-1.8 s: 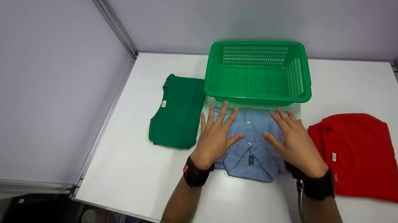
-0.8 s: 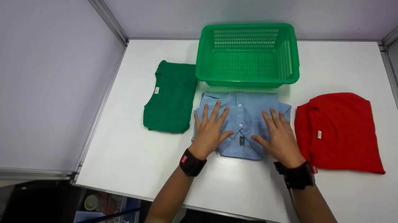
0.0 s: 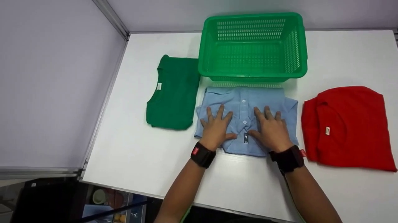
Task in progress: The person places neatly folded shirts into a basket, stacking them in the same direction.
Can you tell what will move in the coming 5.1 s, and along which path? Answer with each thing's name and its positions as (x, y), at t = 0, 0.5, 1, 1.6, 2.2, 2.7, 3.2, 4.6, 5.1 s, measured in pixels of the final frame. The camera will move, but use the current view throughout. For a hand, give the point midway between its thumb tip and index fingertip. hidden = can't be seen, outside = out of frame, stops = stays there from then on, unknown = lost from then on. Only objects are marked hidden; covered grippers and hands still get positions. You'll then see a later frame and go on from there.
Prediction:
light blue collared shirt: (246, 120) (245, 124) (244, 132) (244, 132) (244, 132) (244, 132) (245, 132) (248, 134) (248, 118)
left hand: (235, 124) (234, 129) (231, 132) (229, 104) (222, 103) (204, 118) (211, 118) (215, 114) (210, 97)
right hand: (252, 119) (252, 125) (256, 131) (262, 109) (265, 106) (290, 111) (281, 116) (279, 119) (285, 107)

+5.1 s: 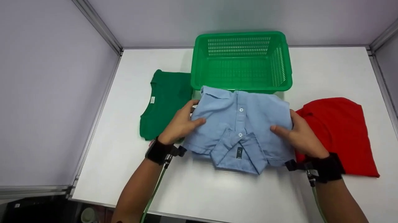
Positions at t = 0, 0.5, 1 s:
light blue collared shirt: (241, 129) (242, 122) (247, 109)
left hand: (204, 110) (204, 105) (206, 97)
right hand: (274, 119) (278, 110) (284, 100)

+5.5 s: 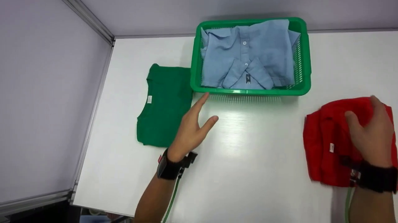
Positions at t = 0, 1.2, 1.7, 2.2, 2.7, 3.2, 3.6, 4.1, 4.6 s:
red folded T-shirt: (349, 141) (349, 141) (354, 142) (353, 142) (356, 142) (353, 142) (348, 144) (338, 145) (331, 145)
left hand: (213, 104) (338, 141) (342, 137) (347, 134) (349, 135) (343, 134) (334, 138) (328, 138) (322, 142)
right hand: (359, 105) (347, 152) (346, 152) (345, 151) (344, 151) (343, 152) (341, 153) (337, 152) (333, 150)

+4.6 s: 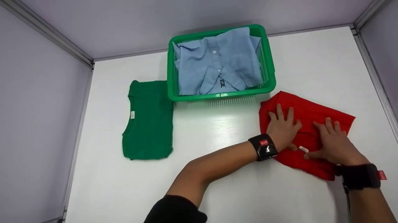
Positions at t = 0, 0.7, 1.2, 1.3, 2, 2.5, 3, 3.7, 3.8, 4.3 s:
red folded T-shirt: (306, 134) (294, 137) (285, 140) (283, 140) (270, 140) (256, 141) (247, 141) (236, 142) (234, 142) (230, 141)
left hand: (297, 132) (287, 137) (279, 140) (277, 141) (264, 141) (249, 141) (240, 142) unknown
right hand: (308, 139) (298, 140) (290, 142) (288, 142) (276, 143) (262, 143) (252, 143) (242, 143) (240, 143) (236, 142)

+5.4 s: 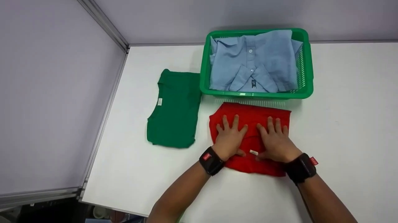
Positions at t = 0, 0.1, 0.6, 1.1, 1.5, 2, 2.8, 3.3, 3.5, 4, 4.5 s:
red folded T-shirt: (252, 138) (252, 138) (252, 138) (252, 138) (252, 138) (252, 138) (252, 138) (254, 139) (254, 140) (256, 141) (257, 145)

